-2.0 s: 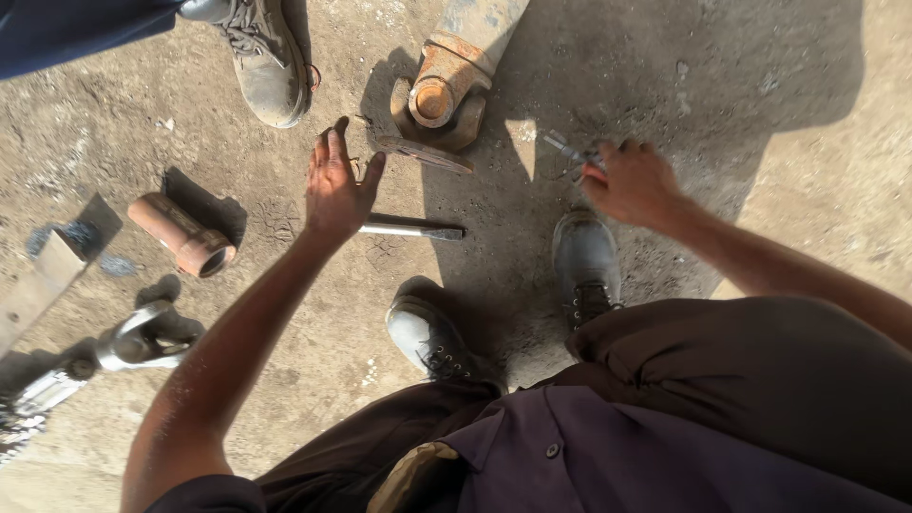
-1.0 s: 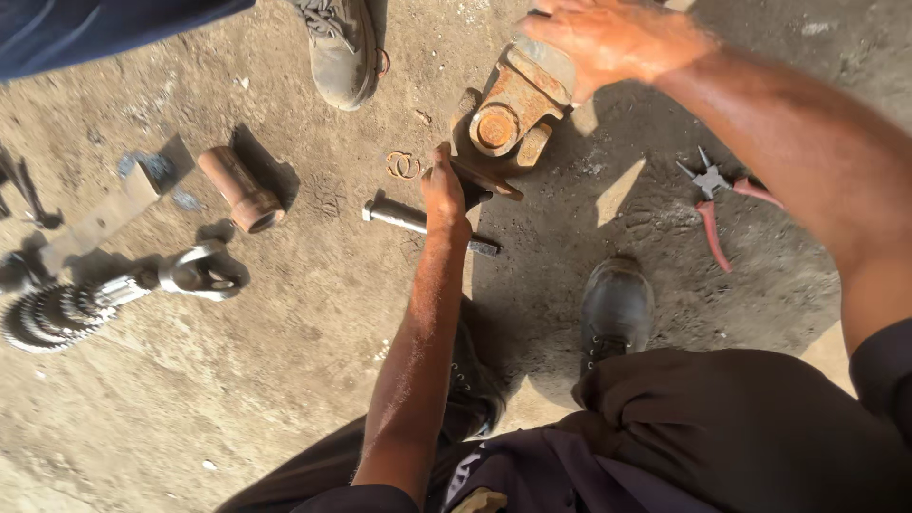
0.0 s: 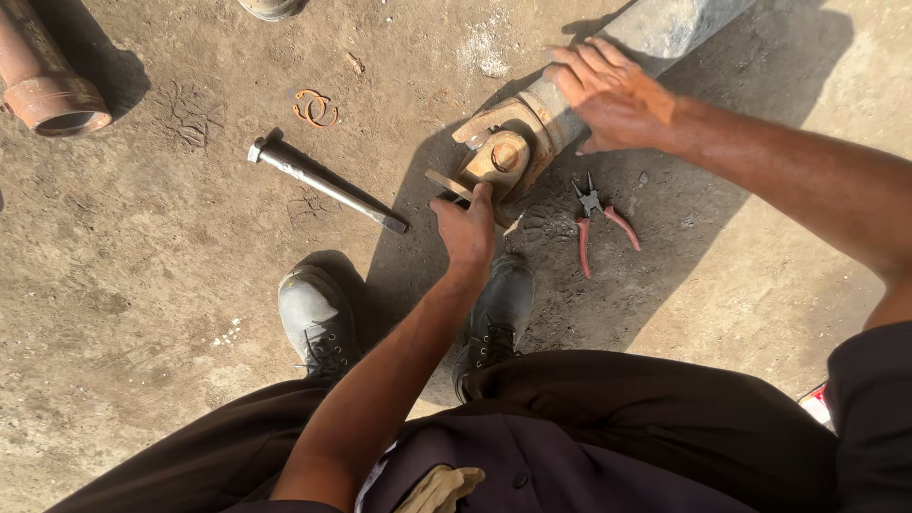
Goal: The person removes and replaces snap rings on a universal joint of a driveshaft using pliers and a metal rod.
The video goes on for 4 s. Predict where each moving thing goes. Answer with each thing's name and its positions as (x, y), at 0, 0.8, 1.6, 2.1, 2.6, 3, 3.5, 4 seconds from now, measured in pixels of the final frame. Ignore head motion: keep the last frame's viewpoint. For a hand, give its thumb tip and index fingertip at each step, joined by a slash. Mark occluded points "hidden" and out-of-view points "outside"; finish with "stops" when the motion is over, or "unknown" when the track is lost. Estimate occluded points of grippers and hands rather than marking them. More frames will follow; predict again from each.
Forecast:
driveshaft with rusty universal joint: (556, 108) (572, 131) (590, 119) (600, 104) (570, 47) stops
red-handled snap ring pliers: (596, 219) (596, 219) (596, 219) (596, 219) (612, 212) (632, 205) (561, 87) (547, 95)
left hand: (487, 186)/(456, 197) (498, 198)/(497, 195) (500, 179)/(491, 181) (506, 164)/(488, 175) (580, 271)/(566, 273) (556, 234)/(540, 218) (489, 100)/(508, 55) (475, 102)/(494, 74)
right hand: (583, 151)/(546, 70) (579, 159)/(548, 99) (575, 107)/(559, 81) (622, 185)/(651, 140) (616, 271)/(652, 223) (618, 243)/(644, 248) (599, 165)/(600, 77) (585, 155)/(570, 74)

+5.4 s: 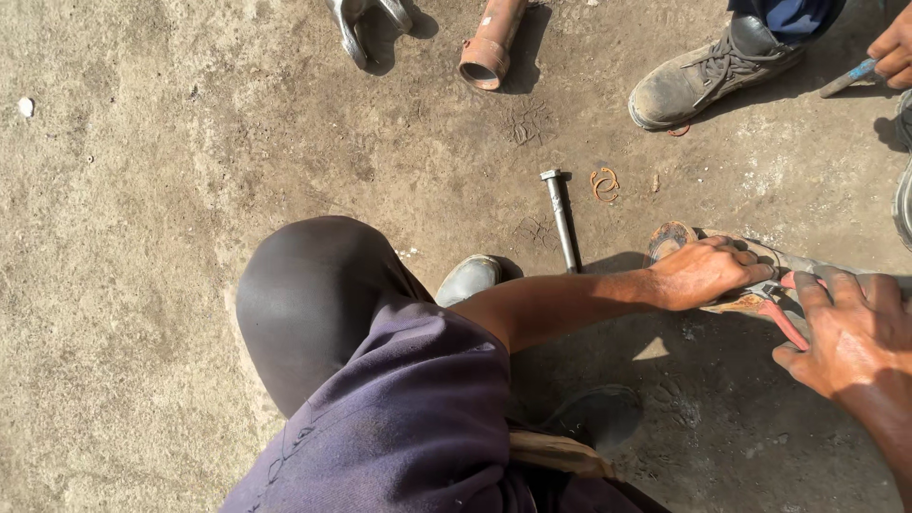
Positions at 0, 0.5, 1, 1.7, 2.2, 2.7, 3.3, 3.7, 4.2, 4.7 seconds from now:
red-handled snap ring pliers: (777, 299) (769, 294) (836, 331) (860, 346) (852, 341) (824, 337) (819, 331) (813, 324) (818, 322) (823, 320)
left hand: (737, 284)/(775, 269) (748, 292)/(768, 259) (736, 311)/(758, 293) (722, 265)/(762, 261) (747, 296)/(772, 297) (809, 327)/(827, 308) (822, 323)/(849, 308) (814, 316)/(842, 300) (822, 316)/(838, 306) (821, 313)/(846, 302)
right hand: (785, 358)/(805, 278) (777, 348)/(799, 267) (866, 341)/outside (898, 350)/outside (864, 361)/outside (848, 350)/outside (904, 349)/outside outside (911, 315)/(888, 301) (906, 309)/(870, 302)

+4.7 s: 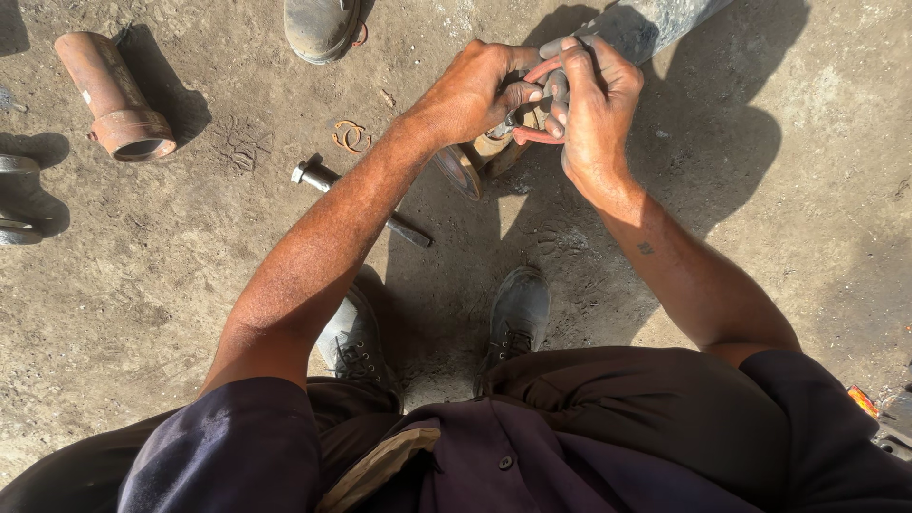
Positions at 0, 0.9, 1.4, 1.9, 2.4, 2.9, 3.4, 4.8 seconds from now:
left hand: (538, 96)/(548, 69) (535, 110)/(547, 78) (487, 149)/(496, 100) (493, 147)/(492, 113) (493, 144)/(492, 109) (488, 152)/(485, 128) (499, 154)/(491, 131) (517, 147)/(505, 124)
right hand: (571, 45)/(547, 61) (569, 51)/(544, 59) (582, 52)/(550, 63) (582, 83)/(560, 49) (563, 86)/(548, 73) (548, 73)/(538, 76) (519, 91)/(513, 67) (513, 93)/(518, 74)

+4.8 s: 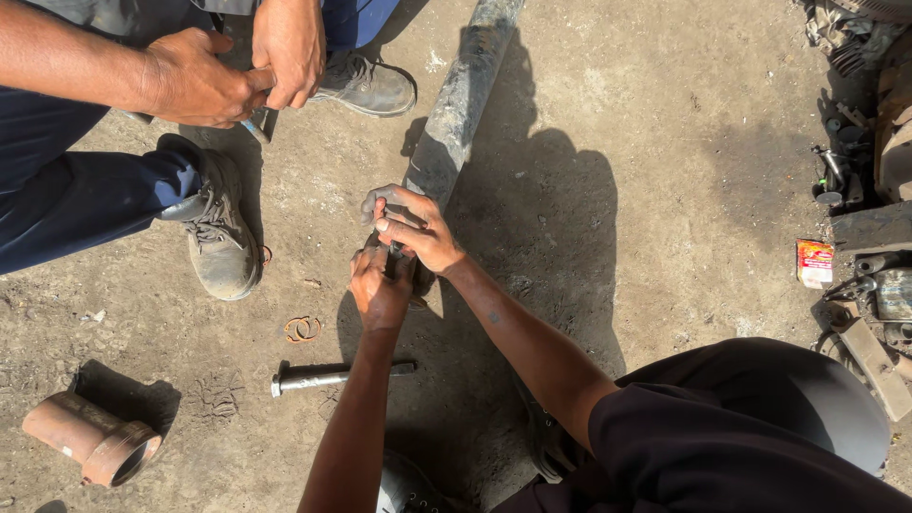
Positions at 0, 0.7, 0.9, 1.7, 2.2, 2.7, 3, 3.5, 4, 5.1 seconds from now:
red-handled snap ring pliers: (385, 228) (373, 272) (368, 273) (371, 273) (371, 277) (375, 265) (368, 267) (363, 273) (358, 272) (366, 268)
long metal rod with bolt head: (336, 376) (336, 376) (336, 376) (336, 376) (336, 376) (332, 406) (329, 377) (300, 273) (354, 302) (359, 313)
left hand: (409, 256)/(390, 248) (333, 283)/(342, 249) (355, 280)/(363, 253) (397, 281)/(375, 265) (372, 285)/(359, 262) (305, 422)/(306, 406) (312, 403)/(304, 407) (304, 289)/(308, 297) (339, 313)/(343, 324) (349, 330)/(353, 337)
right hand: (378, 224)/(373, 212) (364, 237)/(364, 243) (359, 236)/(362, 246) (359, 221)/(372, 246) (354, 229)/(368, 252) (358, 217)/(367, 238) (351, 224)/(363, 248) (343, 234)/(361, 255) (337, 234)/(357, 255) (340, 225)/(357, 245)

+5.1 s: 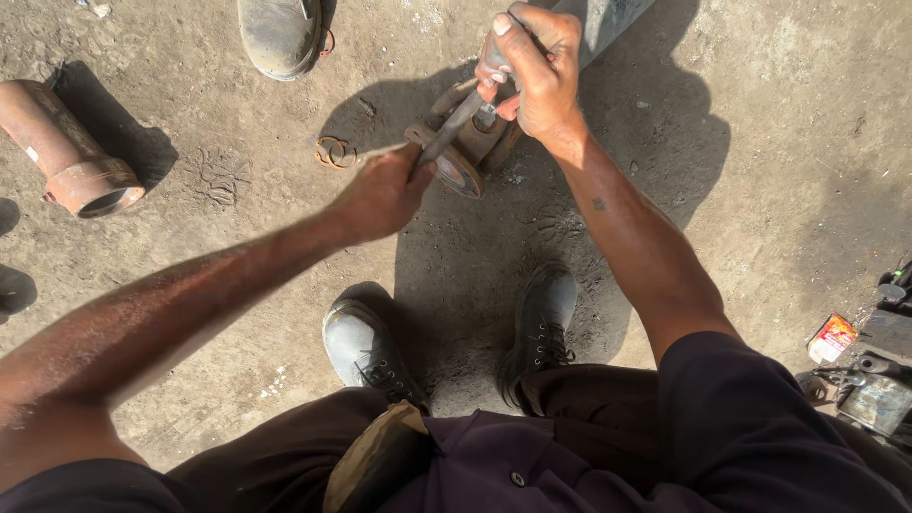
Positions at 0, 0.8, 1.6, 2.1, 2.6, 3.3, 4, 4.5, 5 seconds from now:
red-handled snap ring pliers: (496, 97) (513, 89) (516, 87) (508, 99) (513, 88) (517, 87) (509, 73) stops
long metal rod with bolt head: (439, 143) (444, 127) (478, 227) (456, 171) (479, 191) (407, 182) (389, 209) stops
left hand: (423, 156)/(419, 166) (426, 156)/(421, 159) (452, 250)/(439, 251) (432, 187)/(416, 170) (437, 201)/(434, 180) (388, 204)/(375, 204) (372, 226)/(368, 228) (366, 229)/(359, 224) (368, 232)/(367, 225)
right hand: (503, 12)/(502, 57) (532, 10)/(525, 61) (527, 4)/(513, 42) (529, 10)/(511, 47) (542, 4)/(525, 42) (550, 22)/(533, 37) (547, 38)/outside (542, 35)/outside (539, 32)/outside

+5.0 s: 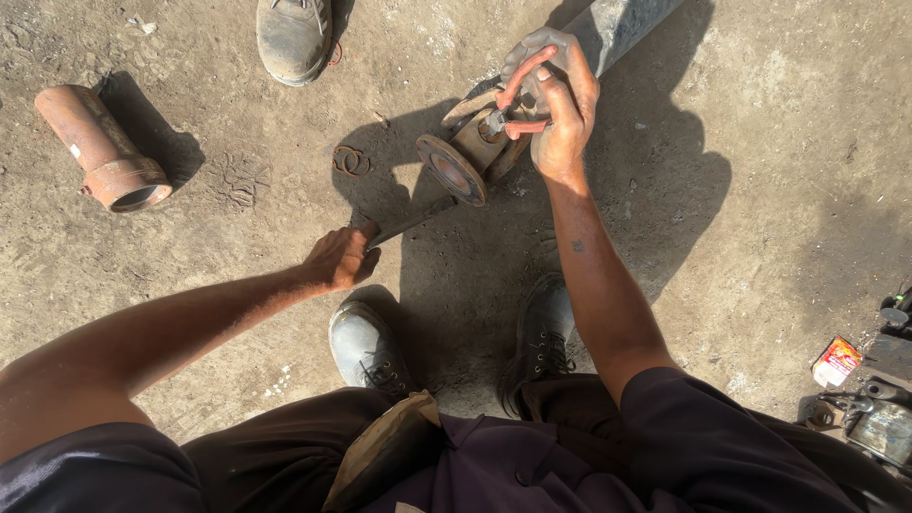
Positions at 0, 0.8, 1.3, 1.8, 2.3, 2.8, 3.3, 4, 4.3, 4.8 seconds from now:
red-handled snap ring pliers: (516, 105) (527, 98) (547, 103) (548, 110) (545, 92) (525, 89) (505, 95) (511, 88) (505, 83) (508, 81)
left hand: (375, 249)/(374, 242) (471, 221)/(484, 151) (466, 117)/(473, 78) (482, 84)/(538, 58) (470, 75)/(525, 19) (478, 75)/(516, 40) (481, 95)/(493, 77) (481, 93)/(504, 63) (485, 93)/(501, 62) (489, 97)/(502, 59)
right hand: (545, 76)/(525, 46) (559, 65)/(551, 26) (584, 91)/(590, 47) (572, 120)/(591, 74) (555, 100)/(576, 48) (545, 93)/(563, 22) (525, 100)/(543, 28) (540, 76)/(536, 23) (537, 57)/(528, 16) (537, 40)/(519, 24)

